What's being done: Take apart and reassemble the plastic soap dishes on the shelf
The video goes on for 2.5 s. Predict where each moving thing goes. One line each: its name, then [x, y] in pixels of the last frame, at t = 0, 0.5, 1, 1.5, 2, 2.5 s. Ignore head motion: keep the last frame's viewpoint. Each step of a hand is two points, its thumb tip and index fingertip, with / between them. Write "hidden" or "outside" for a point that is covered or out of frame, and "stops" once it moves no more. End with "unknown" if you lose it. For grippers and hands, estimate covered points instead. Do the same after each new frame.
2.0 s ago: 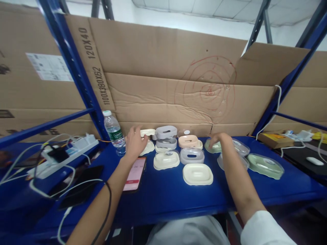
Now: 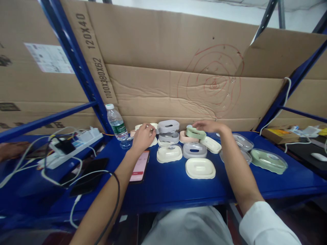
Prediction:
gray soap dish with clear lid: [243, 142] [239, 143] [236, 143] [219, 125] [174, 136] [170, 135]
left hand: [154, 131]/[155, 130] [154, 131]/[155, 130] [155, 132]/[156, 131] [157, 131]/[159, 128] [173, 137]/[171, 124] [169, 133]/[166, 123]

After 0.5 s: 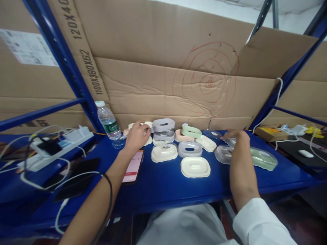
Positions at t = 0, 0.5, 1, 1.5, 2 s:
gray soap dish with clear lid: [233, 141] [230, 142] [215, 124] [168, 136] [164, 135]
left hand: [149, 130]/[150, 129] [149, 131]/[150, 130] [152, 130]/[154, 127] [167, 137]/[166, 123] [163, 132]/[161, 121]

